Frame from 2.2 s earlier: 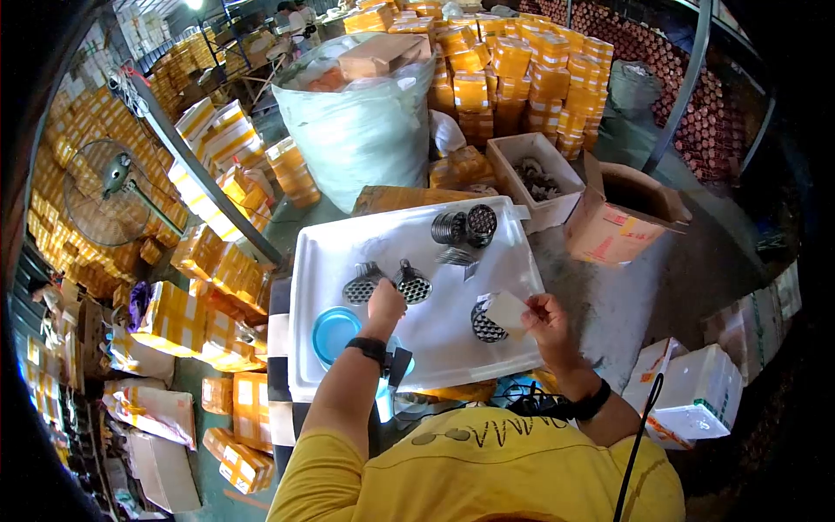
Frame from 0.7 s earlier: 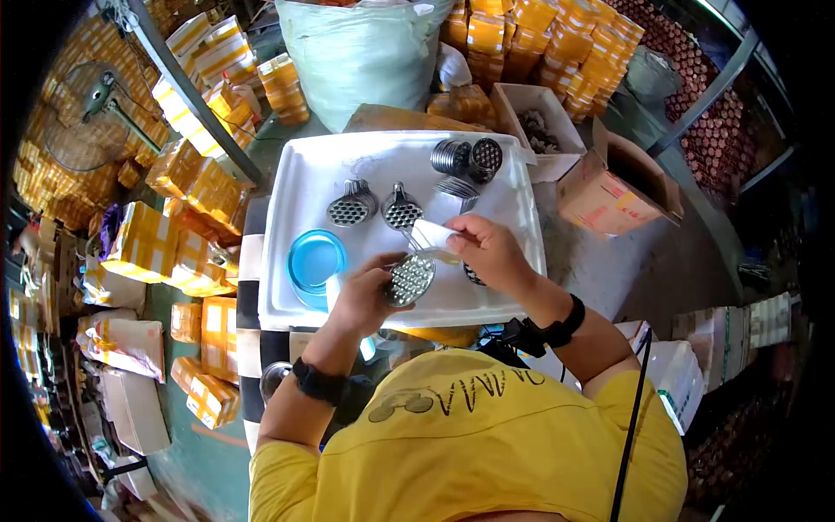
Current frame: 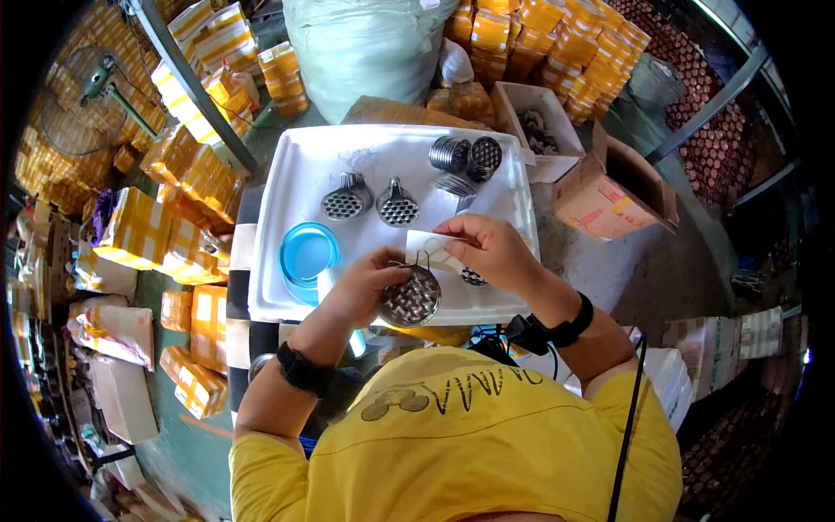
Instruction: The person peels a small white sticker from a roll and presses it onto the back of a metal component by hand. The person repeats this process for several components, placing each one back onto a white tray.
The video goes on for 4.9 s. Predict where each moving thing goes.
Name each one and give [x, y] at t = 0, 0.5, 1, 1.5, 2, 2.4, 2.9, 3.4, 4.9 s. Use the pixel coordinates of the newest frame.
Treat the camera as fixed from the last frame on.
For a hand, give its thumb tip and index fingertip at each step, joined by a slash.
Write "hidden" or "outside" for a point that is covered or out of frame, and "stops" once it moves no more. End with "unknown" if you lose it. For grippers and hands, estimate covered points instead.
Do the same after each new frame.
round perforated metal component with wire loop: [410, 295] [408, 295] [407, 304] [406, 289] [395, 285] [389, 289] [386, 290] [389, 297] [443, 319]
small white sticker: [432, 251] [430, 253] [440, 268] [404, 243] [386, 240] [379, 242] [382, 235] [394, 239] [437, 278]
left hand: [408, 269]/[414, 262] [407, 273]/[420, 263] [408, 279]/[418, 271] [405, 262]/[418, 253] [389, 262]/[404, 244] [388, 255]/[401, 248] [387, 251]/[393, 245] [392, 255]/[398, 251] [425, 283]/[419, 279]
right hand: [448, 246]/[439, 234] [447, 252]/[437, 240] [461, 253]/[434, 244] [423, 241]/[425, 233] [409, 231]/[413, 224] [405, 233]/[406, 224] [402, 242]/[392, 219] [401, 239]/[404, 227] [440, 282]/[440, 277]

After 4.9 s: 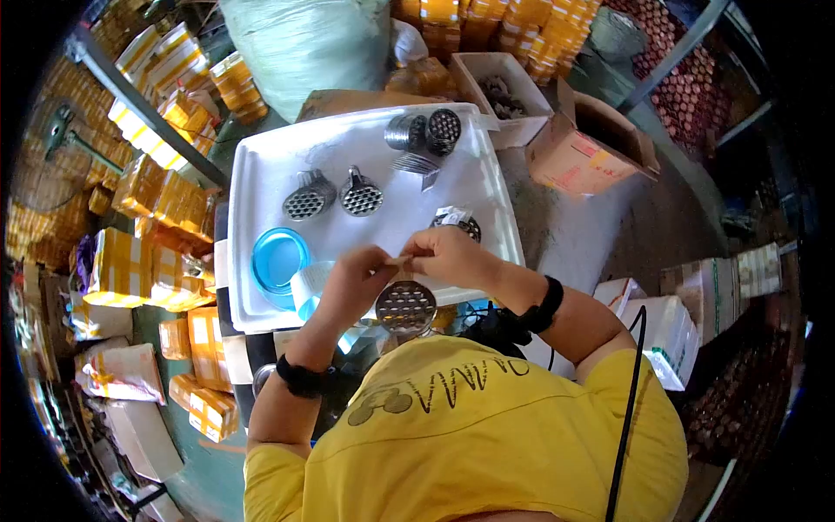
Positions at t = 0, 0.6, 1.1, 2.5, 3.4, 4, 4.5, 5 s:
round perforated metal component with wire loop: [406, 308] [451, 280] [460, 244] stops
round perforated metal component with wire loop: [363, 198] [363, 198] [363, 198] [363, 198] [363, 198] [363, 198] [364, 197] [322, 194]
strip of stickers on blue backing: [312, 288] [312, 288] [322, 291] [330, 269] [321, 283] [341, 282] stops
small white sticker: [401, 264] [453, 248] [460, 216] [460, 216] [460, 216] [460, 216] [460, 216] hidden
small white sticker: hidden hidden hidden [341, 285] [385, 242] [502, 212] [499, 222] [438, 199]
left hand: [393, 270]/[387, 267] [394, 267]/[398, 258] [309, 316]/[283, 279] [318, 263]/[337, 252] [299, 275]/[309, 276] [350, 203]/[351, 219] [347, 206]/[352, 211] [290, 221]/[299, 227]
right hand: [407, 266]/[407, 261] [460, 249]/[460, 244] [387, 290]/[387, 282] [353, 272]/[340, 258] [418, 234]/[415, 229] [514, 229]/[520, 208] [511, 236]/[511, 217] [451, 212]/[447, 195]

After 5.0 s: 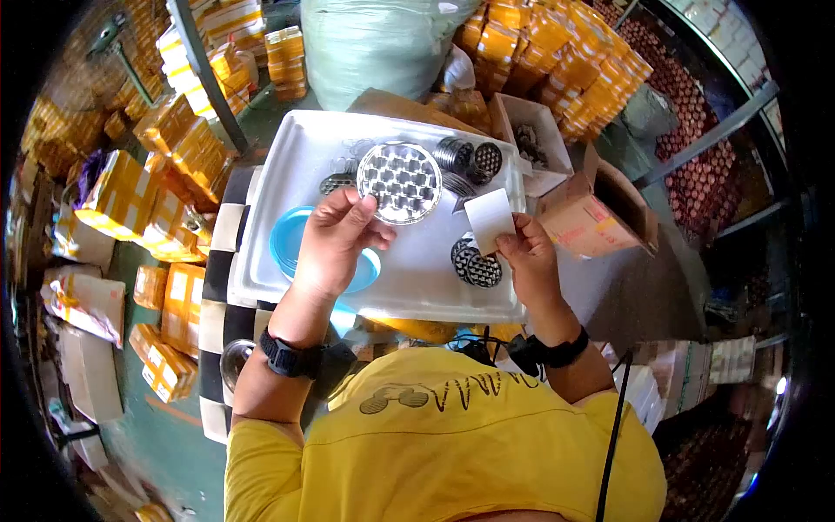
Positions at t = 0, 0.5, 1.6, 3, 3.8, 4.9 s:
round perforated metal component with wire loop: [399, 183] [367, 186] [401, 277] [399, 295] [410, 282] [416, 281]
small white sticker: [491, 221] [459, 192] [429, 225] [426, 254] [405, 238] [403, 232]
left hand: [365, 197]/[370, 206] [335, 208]/[337, 217] [399, 258]/[411, 243] [401, 270]/[414, 262] [401, 257]/[413, 245] [405, 248]/[412, 251]
right hand: [500, 235]/[499, 219] [473, 208]/[470, 191] [449, 233]/[428, 209] [457, 253]/[454, 257] [421, 234]/[423, 228] [413, 232]/[420, 228]

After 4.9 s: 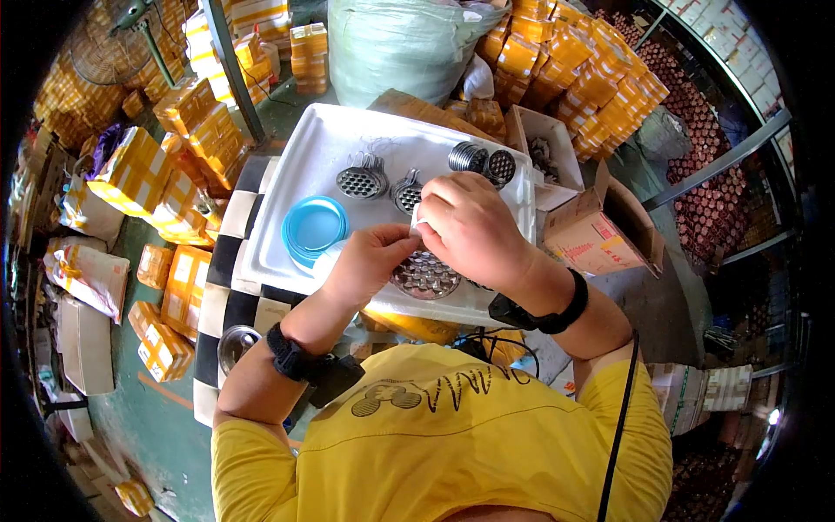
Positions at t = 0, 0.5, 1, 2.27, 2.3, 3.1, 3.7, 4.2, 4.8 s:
round perforated metal component with wire loop: [425, 273] [421, 276] [421, 280] [434, 281] [433, 280] [423, 276] [428, 287] stops
left hand: [417, 239]/[423, 244] [415, 246]/[423, 248] [415, 246]/[423, 247] [414, 225]/[431, 228] [414, 225]/[431, 228] [414, 243]/[416, 248] [424, 254]/[428, 254] stops
right hand: [427, 223]/[435, 219] [429, 232]/[432, 227] [441, 231]/[441, 226] [449, 245]/[441, 231] [451, 244]/[443, 230] [432, 228]/[415, 210] [430, 236]/[426, 234] [437, 236]/[435, 238] [433, 230]/[445, 238]

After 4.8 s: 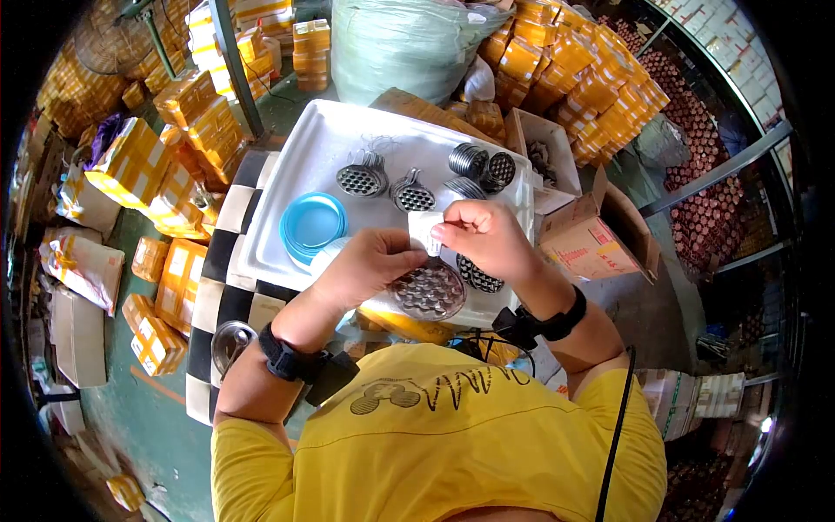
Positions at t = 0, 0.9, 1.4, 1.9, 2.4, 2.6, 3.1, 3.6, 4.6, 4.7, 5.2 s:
round perforated metal component with wire loop: [427, 288] [441, 285] [447, 287] [437, 290] [438, 280] [427, 285] [425, 282] [435, 290] [445, 292] [448, 292] [496, 277]
small white sticker: [425, 231] [431, 224] [429, 228] [429, 231] [424, 223] [425, 227] [426, 223] [425, 235] [435, 238] [433, 244] [492, 249]
left hand: [424, 256]/[427, 256] [431, 231]/[430, 228] [423, 232]/[424, 233] [429, 248]/[434, 240] [418, 241]/[418, 236] [420, 241]/[422, 237] [421, 233]/[419, 236] [430, 246]/[427, 243] [428, 256]/[429, 251] [428, 257]/[429, 250] [356, 249]/[361, 248]
right hand: [435, 231]/[448, 239] [441, 230]/[447, 233] [440, 230]/[445, 237] [435, 224]/[435, 227] [426, 243]/[420, 233] [428, 242]/[427, 238] [431, 232]/[438, 237] [444, 220]/[442, 233] [438, 235]/[438, 237] [438, 236]/[440, 237] [508, 247]/[509, 241]

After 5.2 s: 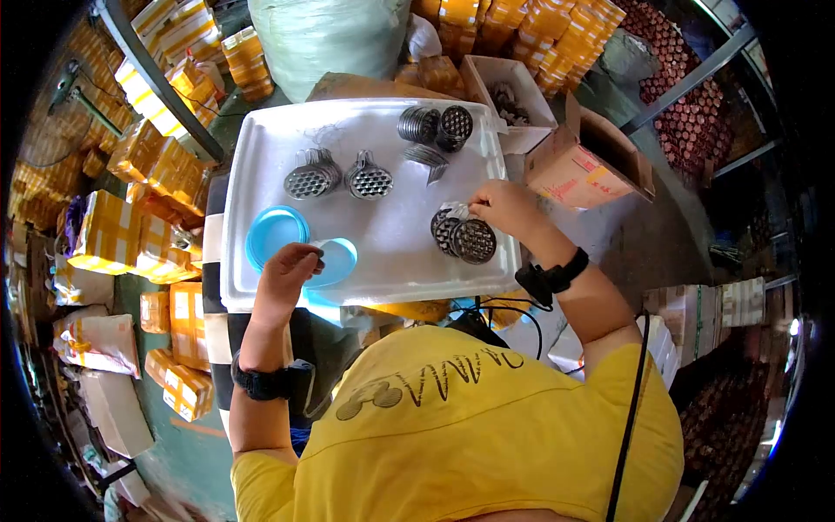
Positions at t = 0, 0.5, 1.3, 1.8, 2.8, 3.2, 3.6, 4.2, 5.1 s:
strip of stickers on blue backing: [329, 264] [329, 264] [313, 258] [297, 247] [328, 265] [321, 262] [326, 264] [316, 262] [342, 245]
small white sticker: hidden hidden hidden hidden [321, 246] [314, 243] [317, 244] [410, 211] [525, 238]
left hand: [313, 257]/[319, 254] [287, 272]/[278, 261] [294, 231]/[303, 228] [256, 230]/[261, 218] [317, 256]/[323, 241] [303, 250]/[313, 242] [304, 249]/[319, 251] [304, 259]/[296, 257] [361, 186]/[343, 176]
right hand: [475, 207]/[477, 200] [424, 232]/[425, 228] [339, 285]/[339, 264] [350, 256]/[339, 232] [342, 264]/[334, 253] [339, 265]/[333, 251] [341, 261]/[339, 253] [426, 221]/[428, 209] [542, 252]/[539, 241]

